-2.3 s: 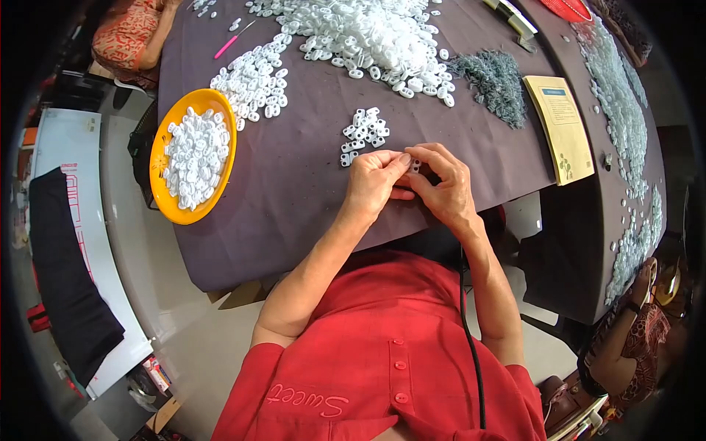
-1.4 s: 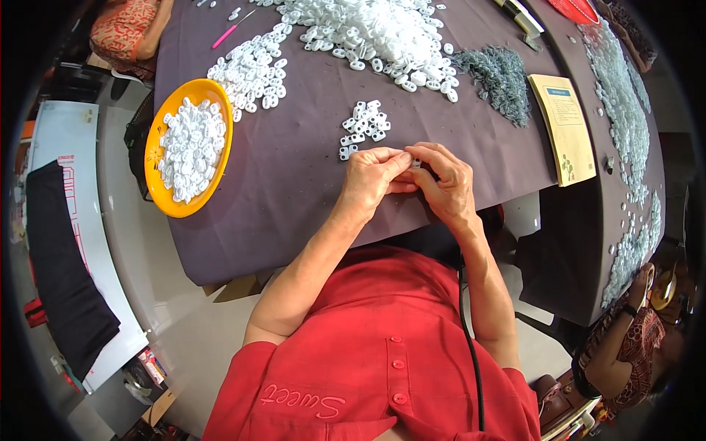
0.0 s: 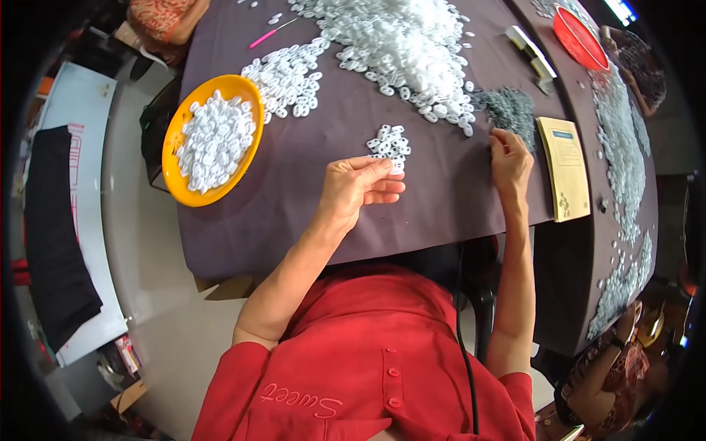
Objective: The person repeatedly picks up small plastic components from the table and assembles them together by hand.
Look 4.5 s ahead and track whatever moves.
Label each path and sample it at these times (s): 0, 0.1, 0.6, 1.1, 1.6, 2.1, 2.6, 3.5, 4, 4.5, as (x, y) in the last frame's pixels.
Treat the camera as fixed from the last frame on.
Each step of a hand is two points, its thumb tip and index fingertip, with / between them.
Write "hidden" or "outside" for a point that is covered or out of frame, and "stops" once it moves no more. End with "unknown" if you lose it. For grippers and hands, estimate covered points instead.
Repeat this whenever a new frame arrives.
white oval plastic buckle: (396, 166) (388, 166) (371, 162) hidden hidden hidden hidden hidden hidden hidden
small grey metal pin: hidden hidden hidden hidden hidden (470, 162) (483, 156) (481, 158) stops
left hand: (387, 160)/(394, 165) (379, 159)/(387, 165) (360, 156)/(368, 161) (218, 147)/(222, 158) (313, 145)/(308, 159) (456, 160)/(453, 150) (474, 150)/(475, 142) (406, 107)/(406, 102) (427, 110)/(426, 106) (430, 123)/(423, 120)
right hand: (495, 136)/(497, 128) (493, 133)/(495, 126) (491, 130)/(491, 126) (489, 134)/(489, 134) (486, 141)/(484, 137) (478, 165)/(474, 163) (490, 166)/(490, 162) (491, 167)/(489, 164) (489, 169)/(490, 165) (480, 170)/(480, 165)

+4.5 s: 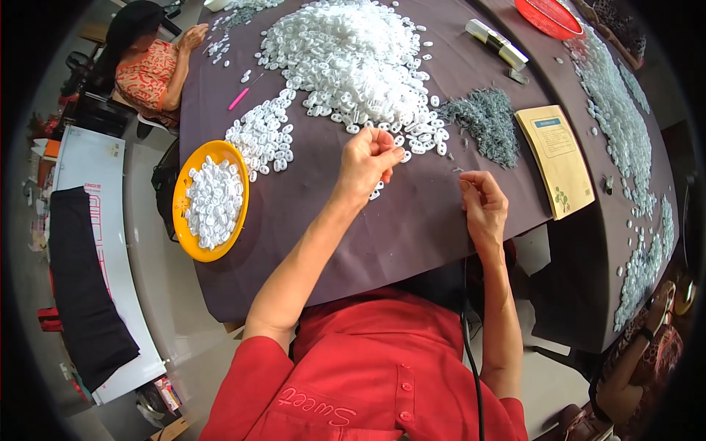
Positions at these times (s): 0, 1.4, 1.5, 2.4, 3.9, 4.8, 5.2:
white oval plastic base piece: (398, 151) (389, 213) (389, 213) (380, 209) (405, 205) (411, 210) (410, 209)
white oval two-hole plastic piece: (406, 157) (406, 157) (406, 157) (404, 156) (419, 200) stops
small grey metal pin: (457, 171) (391, 211) (392, 211) (384, 205) (408, 201) hidden hidden
left hand: (401, 148)/(393, 147) (387, 210)/(392, 211) (388, 210)/(392, 211) (378, 208)/(382, 208) (401, 204)/(405, 203) (409, 207)/(411, 208) (409, 206)/(410, 209)
right hand: (463, 183)/(462, 179) (400, 208)/(394, 207) (400, 209)/(394, 208) (416, 158)/(410, 149) (423, 200)/(420, 186) stops

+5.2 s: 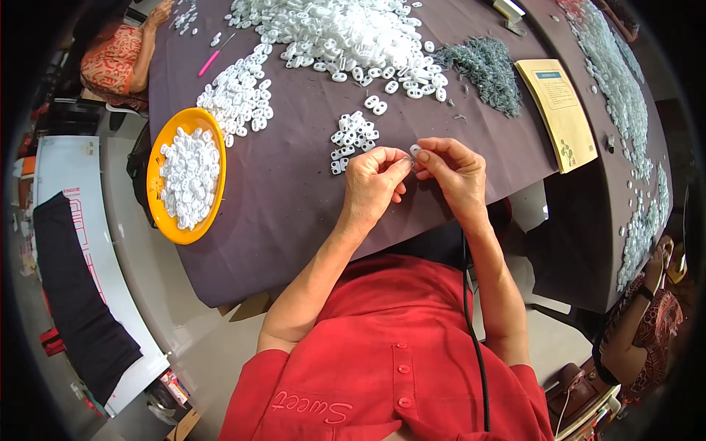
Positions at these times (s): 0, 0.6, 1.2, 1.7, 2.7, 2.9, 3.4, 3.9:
left hand: (408, 158)/(410, 162) (406, 152)/(411, 154) (403, 149)/(410, 151) (401, 142)/(409, 145) (405, 148)/(413, 153) (406, 149)/(413, 154) stops
right hand: (422, 152)/(419, 142) (419, 152)/(413, 143) (417, 151)/(410, 145) (409, 163)/(407, 135) (410, 169)/(407, 146) stops

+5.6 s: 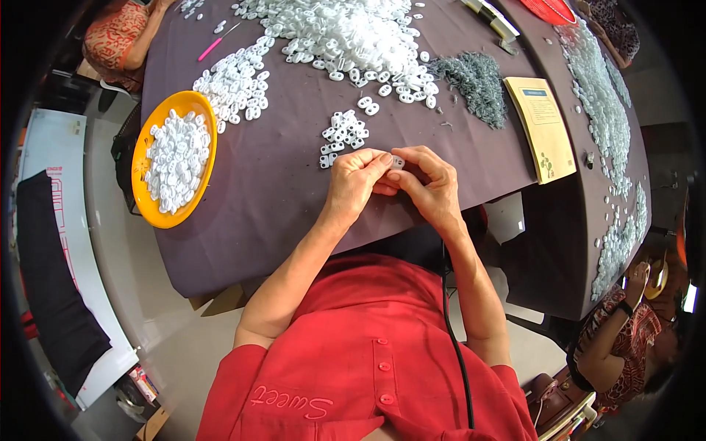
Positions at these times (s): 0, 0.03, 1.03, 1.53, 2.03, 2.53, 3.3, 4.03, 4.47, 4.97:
white oval two-hole plastic piece: (397, 162) (397, 162) (252, 142) hidden hidden hidden hidden hidden hidden hidden
left hand: (387, 154)/(397, 160) (386, 154)/(396, 160) (242, 137)/(252, 140) (183, 162)/(190, 173) (299, 148)/(304, 151) (413, 154)/(413, 161) (412, 139)/(415, 148) (355, 88)/(353, 84) (363, 82)/(354, 82) (383, 128)/(387, 131)
right hand: (399, 171)/(395, 154) (399, 171)/(395, 155) (456, 129)/(455, 121) (456, 124)/(453, 122) (406, 144)/(404, 144) (423, 157)/(428, 151) (445, 135)/(442, 128) (434, 145)/(432, 143) (432, 147)/(431, 144) (408, 139)/(407, 137)

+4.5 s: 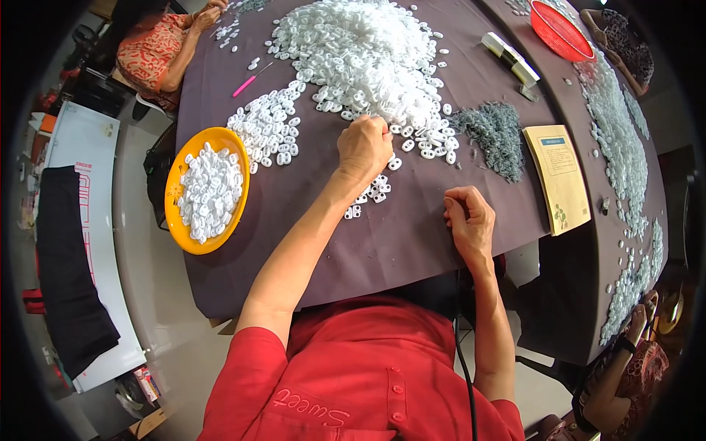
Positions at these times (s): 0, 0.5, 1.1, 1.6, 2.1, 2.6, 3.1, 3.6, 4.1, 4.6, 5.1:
white oval plastic base piece: hidden (408, 188) (405, 220) (403, 221) (404, 221) (391, 217) (391, 211) (405, 209) (413, 215) stops
white oval two-hole plastic piece: (395, 163) (395, 163) (395, 163) (395, 163) (395, 163) (394, 165) (405, 195) (415, 226) (430, 211) (426, 210) (419, 211)
small grey metal pin: hidden (420, 192) (410, 219) (406, 222) (406, 221) (396, 214) (396, 209) (411, 206) (419, 212) hidden hidden
left hand: (388, 133)/(381, 133) (404, 185)/(408, 187) (404, 219)/(410, 219) (399, 218)/(407, 220) (403, 219)/(408, 220) (387, 215)/(392, 215) (387, 211)/(391, 211) (399, 206)/(405, 208) (409, 213)/(412, 213) (411, 215)/(414, 215) (415, 213)/(416, 214)
right hand: (450, 201)/(450, 199) (427, 196)/(426, 193) (416, 219)/(413, 215) (414, 223)/(409, 221) (412, 221)/(408, 220) (402, 165)/(407, 160) (415, 183)/(417, 181) (413, 227)/(409, 220) (435, 210)/(430, 205) (434, 210)/(432, 204) (424, 216)/(423, 205)

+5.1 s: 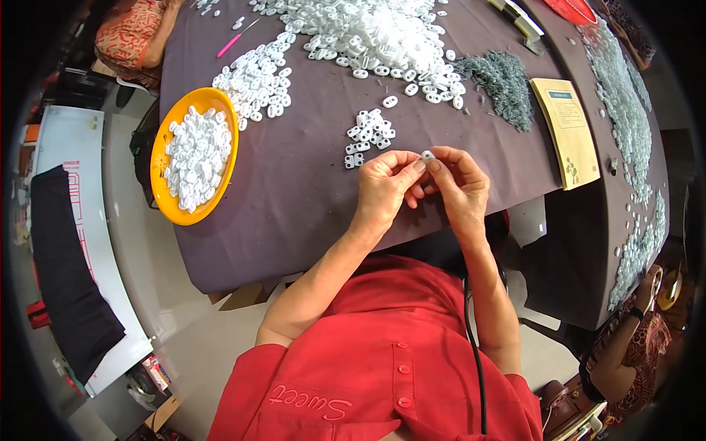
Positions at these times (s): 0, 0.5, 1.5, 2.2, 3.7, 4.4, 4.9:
white oval two-hole plastic piece: (428, 157) (425, 159) (428, 167) (424, 169) (401, 171) hidden hidden
left hand: (423, 159)/(425, 161) (419, 159)/(425, 162) (422, 154)/(428, 160) (417, 153)/(425, 166) (387, 160)/(395, 168) (206, 150)/(203, 162) (421, 160)/(423, 153)
right hand: (433, 162)/(431, 151) (432, 161)/(428, 153) (425, 174)/(426, 152) (421, 176)/(425, 158) (420, 179)/(420, 163) (473, 115)/(474, 112) (441, 159)/(437, 163)

